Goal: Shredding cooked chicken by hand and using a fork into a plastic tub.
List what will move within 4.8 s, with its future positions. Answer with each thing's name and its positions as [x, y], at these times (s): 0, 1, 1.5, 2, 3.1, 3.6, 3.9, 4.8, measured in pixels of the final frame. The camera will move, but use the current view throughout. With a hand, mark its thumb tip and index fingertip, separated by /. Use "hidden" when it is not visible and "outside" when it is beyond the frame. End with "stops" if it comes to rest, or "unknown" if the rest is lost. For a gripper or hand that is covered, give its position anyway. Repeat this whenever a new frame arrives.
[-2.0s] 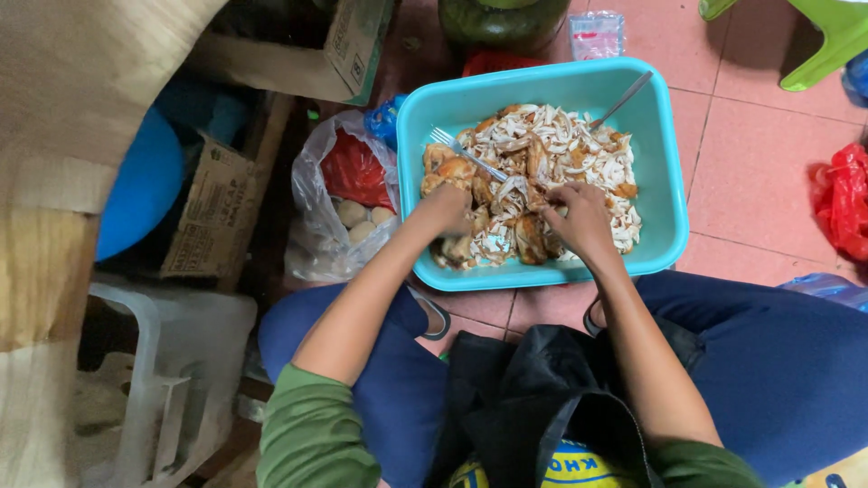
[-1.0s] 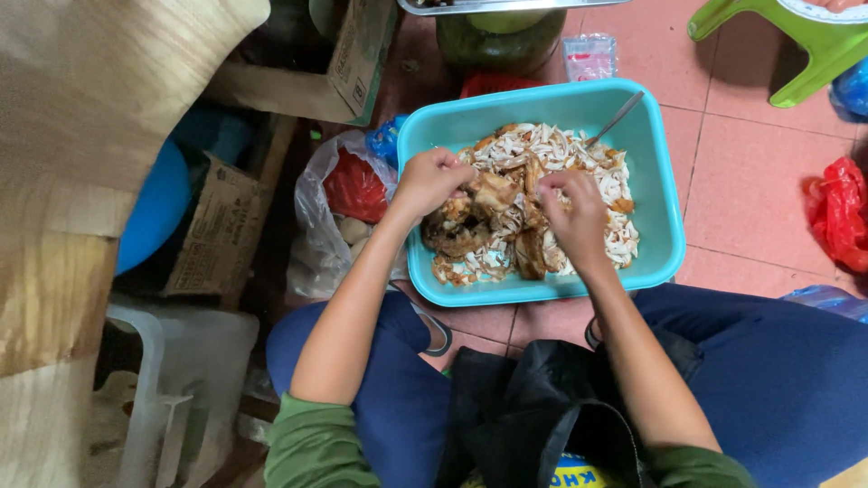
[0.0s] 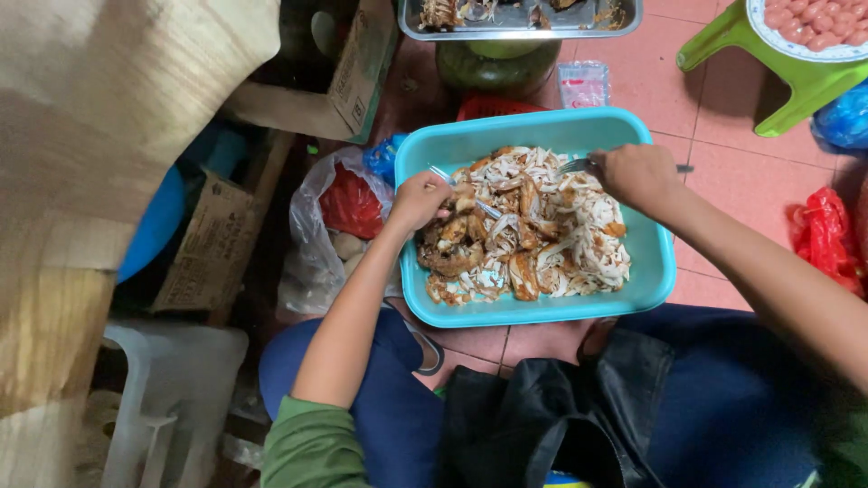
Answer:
metal fork: [621, 167] [560, 206] [579, 179] [629, 152] hidden hidden [606, 277] [606, 277]
cooked chicken piece on the bone: [454, 201] [486, 191] [514, 186] [506, 211] [504, 203] [516, 194] hidden hidden
left hand: [449, 192]/[449, 186] [478, 181]/[481, 175] [488, 196]/[493, 192] [476, 210]/[480, 205] [505, 198]/[508, 189] [532, 189]/[532, 179] [533, 187]/[531, 177] [567, 189]/[565, 177]
right hand: [596, 168]/[601, 169] [533, 200]/[532, 199] [567, 136]/[560, 159] [617, 153]/[624, 163] [527, 213]/[527, 207] [515, 214]/[513, 208] [554, 192]/[553, 176] [578, 189]/[577, 179]

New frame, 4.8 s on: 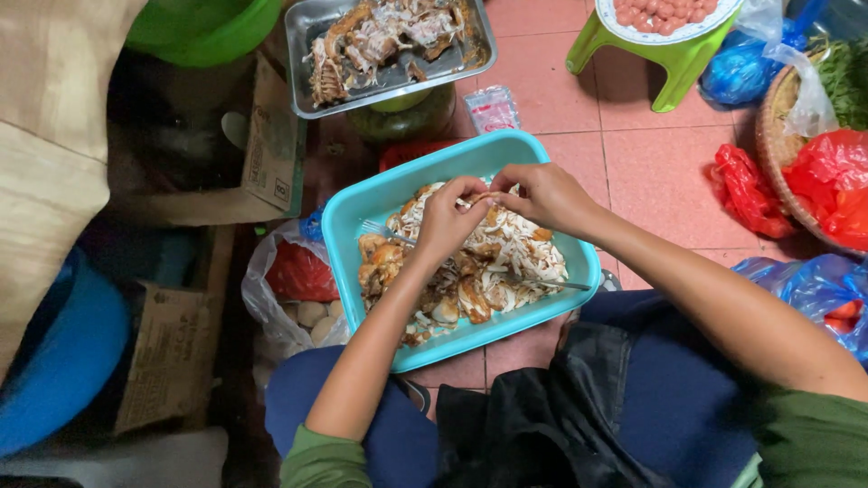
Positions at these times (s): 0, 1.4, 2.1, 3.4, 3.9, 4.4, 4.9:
metal fork: [547, 281] [547, 281] [547, 281] [543, 214] [535, 193] [519, 192] [512, 202]
cooked chicken piece on the bone: hidden hidden hidden [438, 300] [448, 216] [438, 203] [440, 213]
left hand: [491, 204]/[487, 194] [506, 194]/[497, 168] [499, 198]/[501, 181] [439, 290]/[427, 287] [433, 230]/[433, 222] [442, 223]/[441, 213] [443, 230]/[442, 226]
right hand: [500, 203]/[497, 193] [542, 166]/[535, 147] [513, 193]/[512, 172] [518, 220]/[525, 218] [516, 195]/[521, 192] [499, 192]/[507, 193] [479, 204]/[490, 206]

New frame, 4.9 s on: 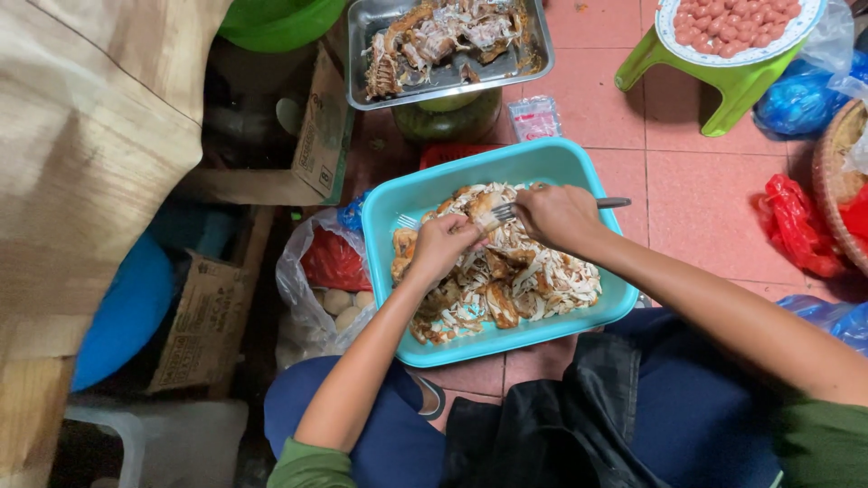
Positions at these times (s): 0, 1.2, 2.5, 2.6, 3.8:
metal fork: [560, 207] [591, 215] [609, 230] [607, 234] [554, 294]
cooked chicken piece on the bone: [479, 214] [482, 235] [498, 238] [499, 243] [467, 238]
left hand: [481, 231]/[479, 227] [455, 242]/[461, 233] [465, 260]/[470, 235] [469, 263]/[474, 237] [463, 242]/[452, 230]
right hand: [519, 208]/[529, 212] [571, 184]/[568, 199] [554, 233]/[570, 238] [552, 237]/[569, 242] [554, 289]/[554, 292]

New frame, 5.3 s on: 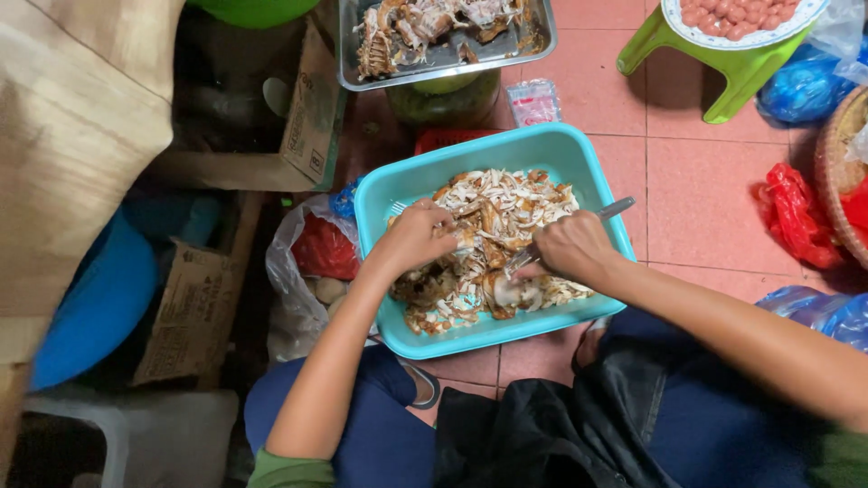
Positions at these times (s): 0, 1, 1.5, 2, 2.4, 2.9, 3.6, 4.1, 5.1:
metal fork: [570, 233] [626, 186] [594, 193] [534, 205] [547, 200] [569, 211] [604, 196] [576, 214] [586, 188]
cooked chicken piece on the bone: [454, 236] [478, 196] [485, 203] [481, 208] [491, 190] [489, 204] [462, 239] [493, 229] [488, 210]
chunk of white chicken meat: hidden hidden hidden [492, 203] [511, 182] [540, 185] [570, 182] [543, 223] [560, 164]
left hand: [453, 244]/[448, 233] [443, 200]/[453, 188] [467, 213]/[469, 199] [473, 218]/[471, 202] [470, 206]/[462, 196] [469, 215]/[459, 209] [457, 235]/[454, 242] [482, 222]/[488, 217] [475, 220]/[469, 208]
right hand: [521, 275]/[554, 249] [562, 186]/[599, 195] [529, 196]/[552, 198] [514, 207]/[541, 230] [524, 191]/[545, 221] [549, 201]/[564, 231] [586, 194]/[593, 213] [554, 222]/[568, 236] [561, 171]/[561, 201]

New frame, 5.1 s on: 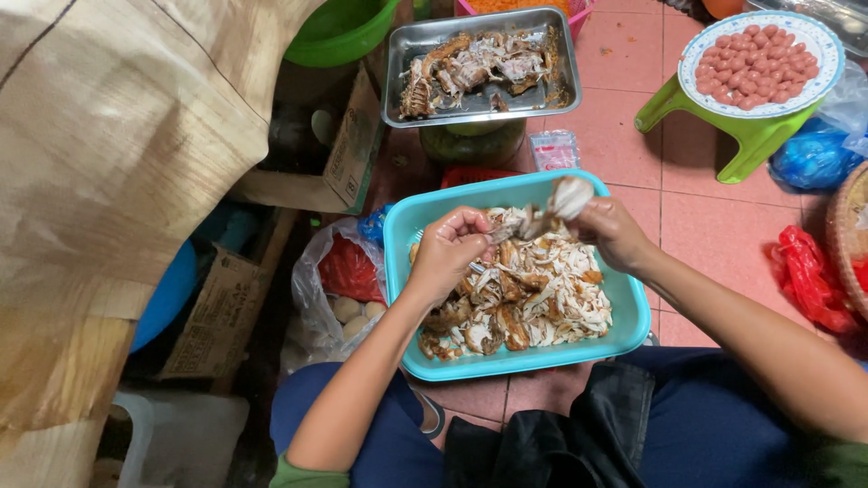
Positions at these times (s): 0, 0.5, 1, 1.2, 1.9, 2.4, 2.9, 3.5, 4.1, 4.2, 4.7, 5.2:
metal fork: [594, 220] [587, 220] [560, 211] [549, 213] [543, 262] [538, 266] [529, 276] [505, 238] [487, 235] [483, 235] [475, 221] [470, 221]
cooked chicken piece on the bone: [502, 233] [460, 245] hidden hidden hidden hidden hidden hidden hidden hidden hidden hidden
chunk of white chicken meat: [571, 197] [551, 213] [512, 214] [503, 204] [505, 263] [492, 261] [489, 209] [534, 205] [551, 208] [548, 206] [536, 191] [538, 200]
left hand: [489, 241]/[485, 229] [457, 250]/[459, 238] [487, 247]/[479, 220] [503, 240]/[484, 203] [508, 278]/[512, 255] [488, 273]/[478, 251] [506, 244]/[513, 230] [508, 239]/[514, 249] [520, 239]/[522, 232] [520, 234]/[519, 227] [504, 219]/[507, 217] [506, 225]/[506, 221]
right hand: [572, 203]/[570, 230] [575, 211]/[585, 241] [565, 223]/[559, 215] [556, 228]/[548, 211] [552, 267]/[549, 264] [538, 270]/[535, 264] [515, 258]/[519, 236] [578, 191]/[577, 188] [559, 216]/[558, 195] [561, 209]/[558, 191] [587, 172]/[581, 168] [551, 211]/[549, 191]

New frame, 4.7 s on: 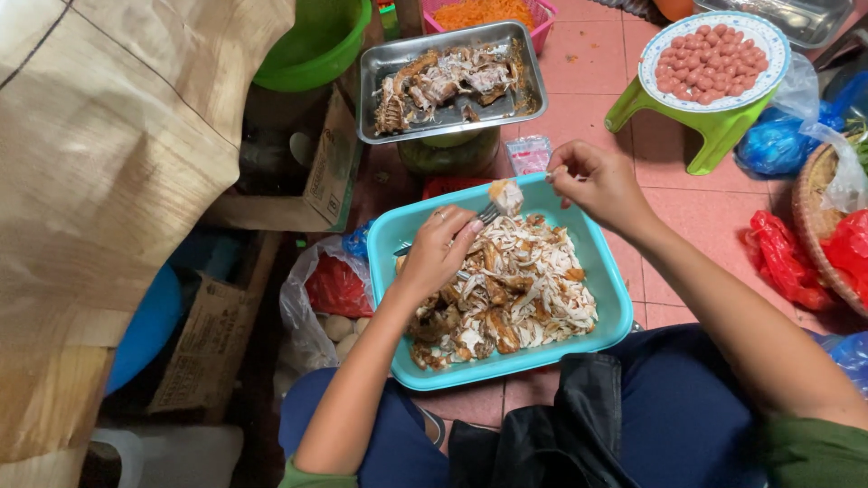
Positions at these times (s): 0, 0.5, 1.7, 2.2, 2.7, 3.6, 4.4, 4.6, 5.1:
metal fork: [448, 230] [444, 231] [428, 299] [454, 331] stops
small chicken piece with skin: hidden hidden hidden [489, 249] [494, 247] [523, 219] [526, 222] [547, 216] [529, 202]
left hand: [478, 226]/[481, 224] [480, 232]/[481, 227] [453, 303]/[455, 308] [457, 304]/[456, 297] [482, 246]/[483, 232] [509, 223]/[502, 214] [512, 231]/[506, 223] [482, 203]/[475, 198] [525, 230]/[513, 199]
right hand: [556, 174]/[550, 170] [524, 214]/[521, 195] [546, 214]/[542, 211] [496, 266]/[498, 263] [504, 254]/[510, 252] [526, 234]/[523, 210] [528, 242]/[525, 218] [540, 232]/[539, 208] [530, 208]/[534, 194]

